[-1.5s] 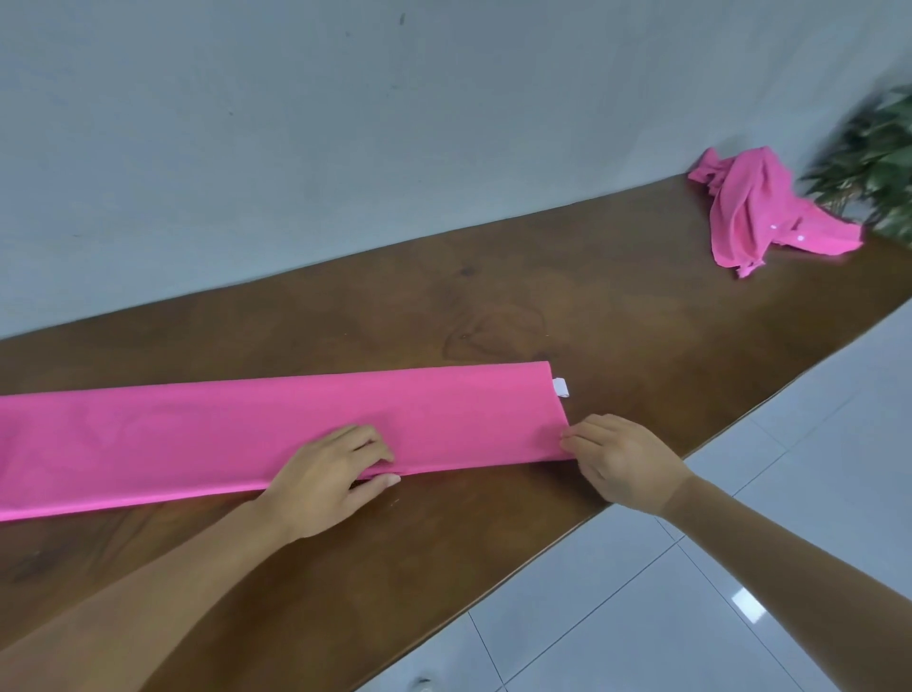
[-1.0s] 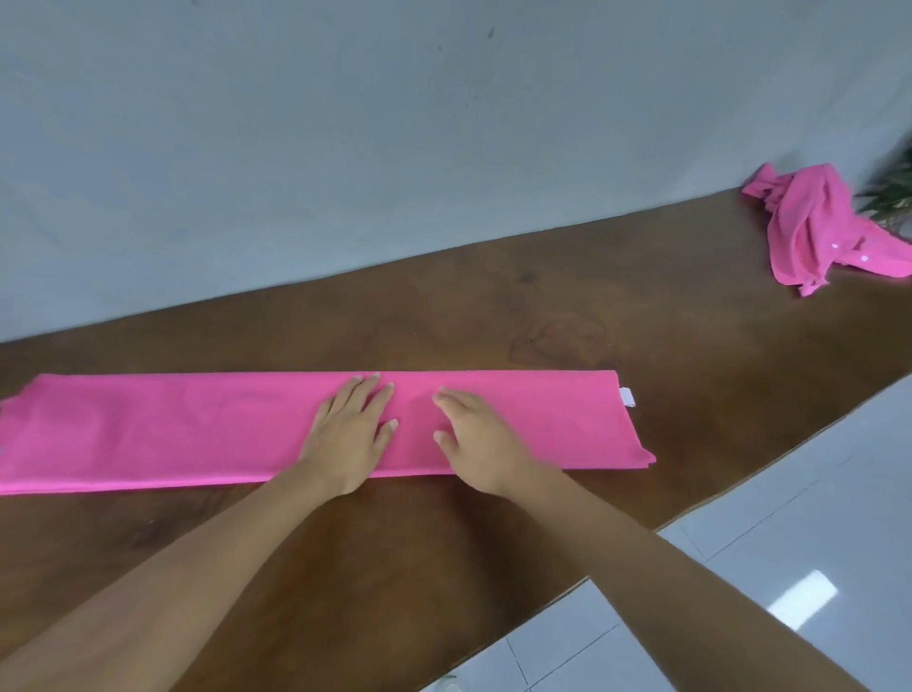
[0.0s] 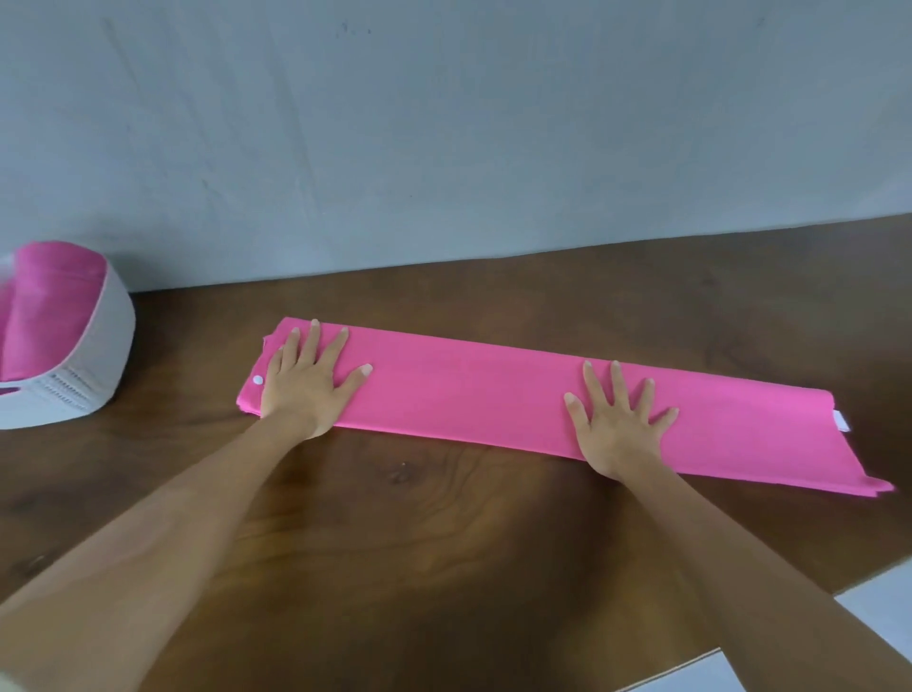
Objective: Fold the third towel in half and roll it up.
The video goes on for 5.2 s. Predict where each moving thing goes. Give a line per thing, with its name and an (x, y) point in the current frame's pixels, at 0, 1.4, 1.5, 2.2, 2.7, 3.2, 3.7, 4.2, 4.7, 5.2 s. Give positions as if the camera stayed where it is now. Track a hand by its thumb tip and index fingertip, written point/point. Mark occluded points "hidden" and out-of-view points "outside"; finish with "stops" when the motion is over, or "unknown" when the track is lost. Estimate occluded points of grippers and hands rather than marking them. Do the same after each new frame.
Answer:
pink towel with a white tag: (534, 401) (534, 401) (534, 401) (534, 401) (534, 401) (534, 401) (534, 401) (534, 401) (567, 394) (567, 397)
left hand: (366, 365)/(342, 326) (553, 391)/(536, 352) (554, 392)/(537, 352) (561, 396)/(529, 361) (589, 450)/(543, 418) (608, 494)/(556, 469) (640, 521)/(601, 509) (814, 476)/(778, 468) (862, 431)/(832, 425) (856, 428)/(839, 423)
right hand: (570, 393)/(591, 362) (686, 418)/(680, 368) (720, 424)/(711, 372) (805, 422)/(774, 374) (800, 421)/(771, 375) (793, 419)/(769, 377) (799, 420)/(771, 376) (833, 409)/(796, 371) (861, 382)/(827, 398) (857, 366)/(831, 400)

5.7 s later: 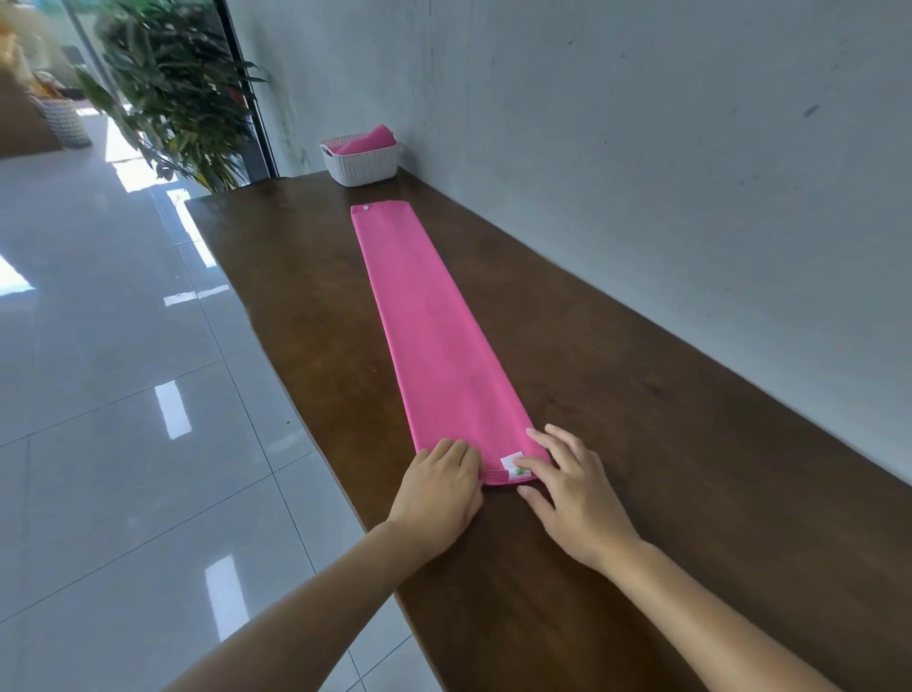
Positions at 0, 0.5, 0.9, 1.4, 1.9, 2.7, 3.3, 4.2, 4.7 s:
left hand: (483, 478)/(478, 472) (467, 498)/(450, 490) (452, 480)/(435, 488) (433, 473)/(421, 469) (435, 503)/(433, 495) (432, 491)/(425, 491) (427, 456)/(413, 467) (425, 442)/(410, 447) (423, 450)/(410, 435)
right hand: (522, 488)/(517, 462) (506, 480)/(506, 474) (504, 483)/(509, 475) (488, 470)/(510, 472) (513, 503)/(497, 491) (513, 496)/(497, 470) (494, 450)/(502, 453) (486, 440)/(490, 437) (484, 413)/(504, 418)

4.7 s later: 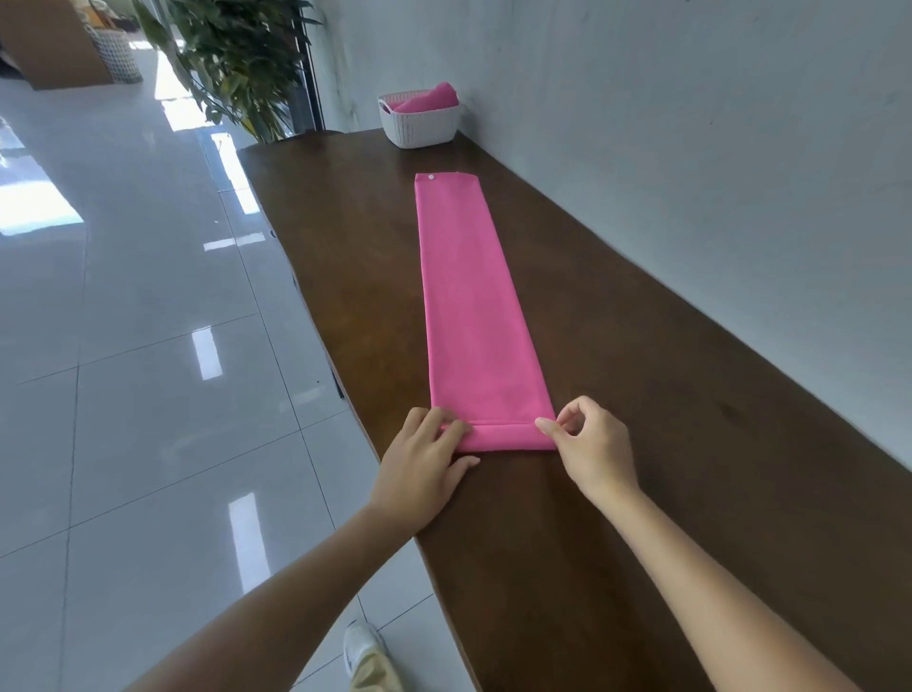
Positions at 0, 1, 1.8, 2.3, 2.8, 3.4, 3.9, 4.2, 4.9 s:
pink towel with a white tag: (472, 297) (459, 282) (447, 268) (443, 267) (443, 261) (440, 274) stops
left hand: (475, 450)/(462, 432) (462, 393)/(451, 395) (444, 371)/(442, 367) (429, 358)/(430, 354) (426, 345)/(430, 330) (415, 338)/(410, 331) (413, 332)/(412, 319) (406, 325)/(401, 326) (410, 341)/(407, 308)
right hand: (541, 418)/(563, 426) (535, 387)/(555, 394) (515, 375)/(526, 377) (500, 346)/(526, 384) (496, 344)/(512, 337) (488, 339)/(505, 356) (486, 319)/(499, 331) (474, 342)/(488, 334) (476, 313)/(497, 332)

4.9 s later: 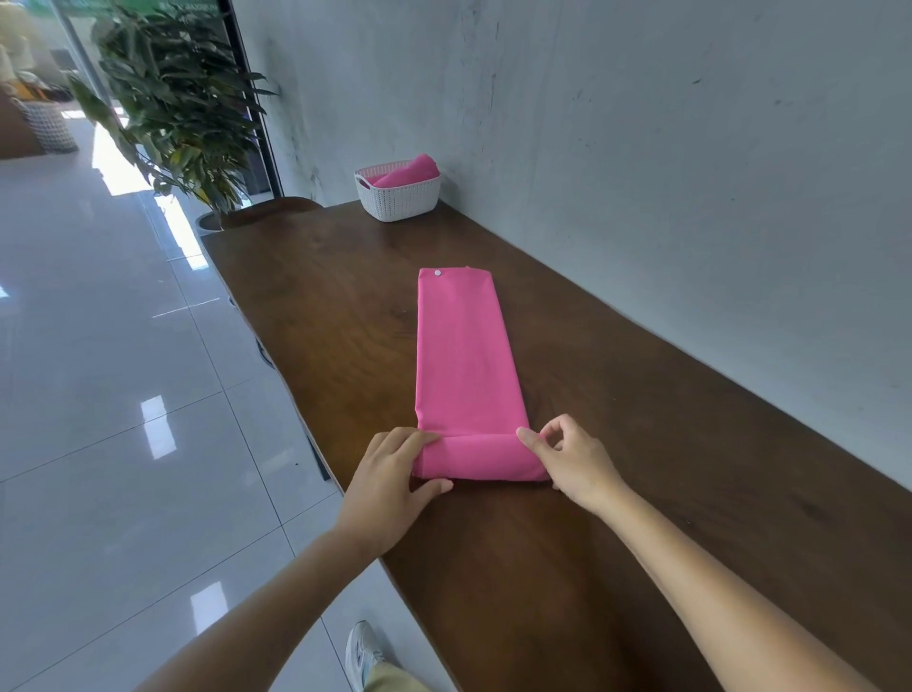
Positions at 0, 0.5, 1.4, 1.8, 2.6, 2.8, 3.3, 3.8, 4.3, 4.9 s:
pink towel with a white tag: (467, 384) (463, 385) (452, 393) (448, 393) (448, 405) (447, 401) (446, 406) (449, 417) (445, 404) (444, 434)
left hand: (450, 472)/(438, 428) (435, 454)/(431, 423) (424, 434)/(422, 424) (429, 453)/(415, 419) (420, 431)/(405, 414) (426, 455)/(412, 411) (419, 444)/(410, 417) (422, 438)/(412, 416) (425, 443)/(409, 400) (412, 430)/(406, 437)
right hand: (520, 427)/(542, 441) (520, 445)/(529, 432) (493, 417)/(540, 449) (492, 424)/(505, 420) (492, 427)/(507, 447) (495, 412)/(514, 444) (483, 440)/(497, 409) (488, 441)/(502, 433) (486, 402)/(501, 405) (484, 443)/(492, 417)

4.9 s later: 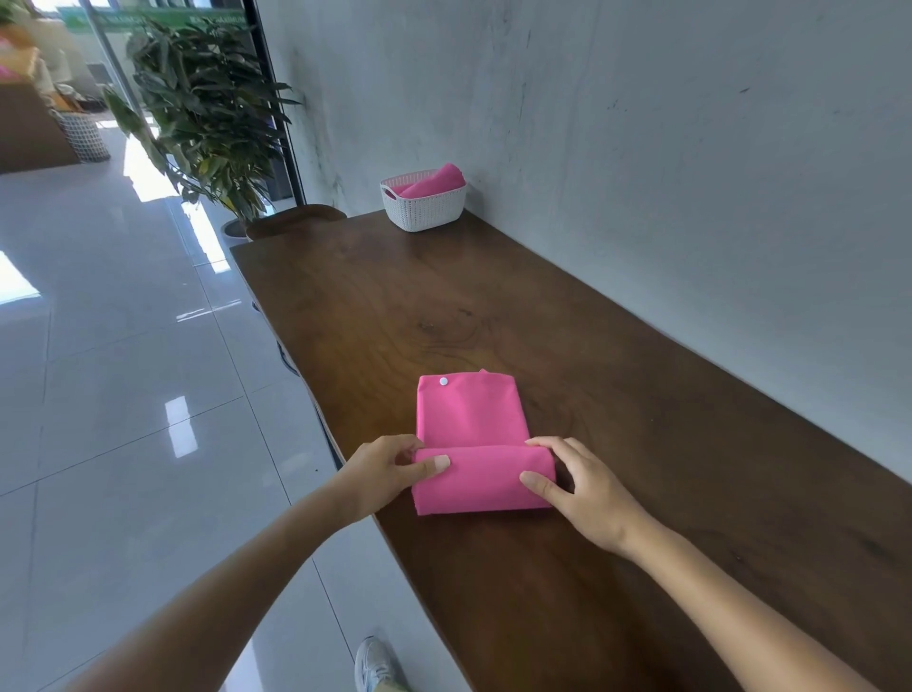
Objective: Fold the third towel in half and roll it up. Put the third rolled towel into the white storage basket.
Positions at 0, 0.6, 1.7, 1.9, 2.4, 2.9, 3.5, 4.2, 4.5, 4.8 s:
pink towel with a white tag: (479, 458) (477, 436) (475, 456) (475, 446) (479, 431) (475, 436) (462, 428) (397, 453) (389, 459) (356, 464)
left hand: (446, 455)/(438, 460) (456, 476)/(440, 417) (442, 436)/(441, 419) (464, 458)/(460, 423) (471, 462)/(464, 397) (479, 466)/(469, 398) (515, 450)/(453, 370) (423, 402)/(368, 377) (417, 408)/(359, 382) (388, 414)/(326, 387)
right hand: (522, 470)/(527, 440) (516, 412)/(528, 434) (509, 441)/(514, 438) (508, 416)/(517, 431) (495, 450)/(518, 394) (489, 449)/(513, 402) (516, 360)/(486, 381) (426, 476)/(437, 473) (427, 476)/(427, 474) (464, 456)/(454, 450)

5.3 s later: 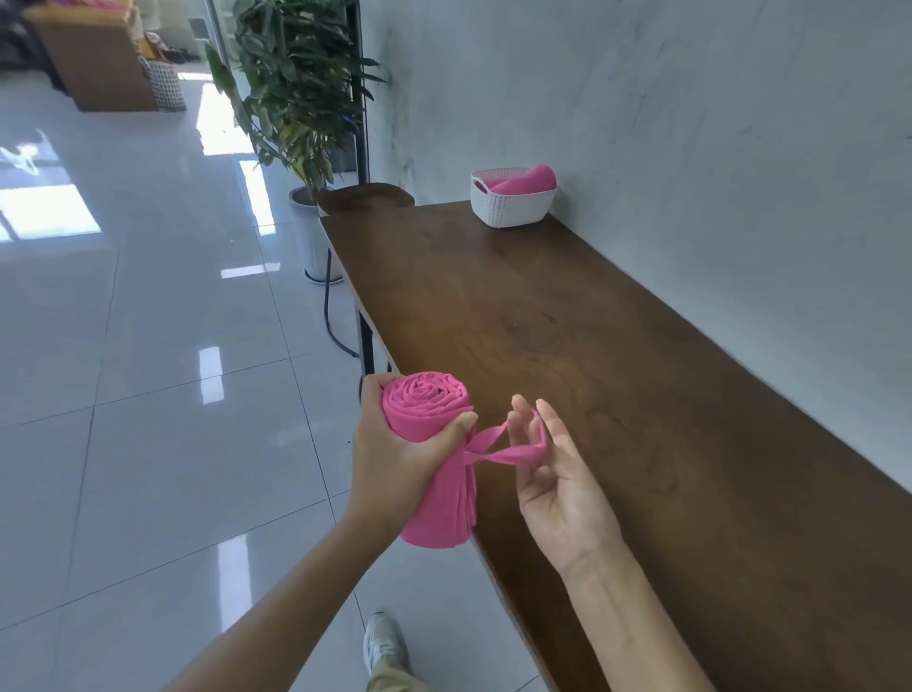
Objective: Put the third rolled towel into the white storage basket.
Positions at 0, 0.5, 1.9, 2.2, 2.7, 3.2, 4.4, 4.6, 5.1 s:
pink towel with a white tag: (433, 459) (386, 416) (237, 312) (228, 293) (329, 254) (406, 219) (503, 159) (501, 157) (494, 139)
left hand: (476, 422)/(418, 380) (425, 379)/(403, 345) (229, 328)/(264, 284) (217, 311)/(247, 268) (312, 262)/(334, 237) (405, 224)/(403, 207) (502, 161)/(496, 155) (500, 157)/(494, 154) (493, 150)/(495, 144)
right hand: (528, 431)/(534, 397) (421, 389)/(488, 319) (249, 277)/(336, 235) (230, 282)/(283, 229) (362, 236)/(379, 221) (482, 272)/(496, 268) stops

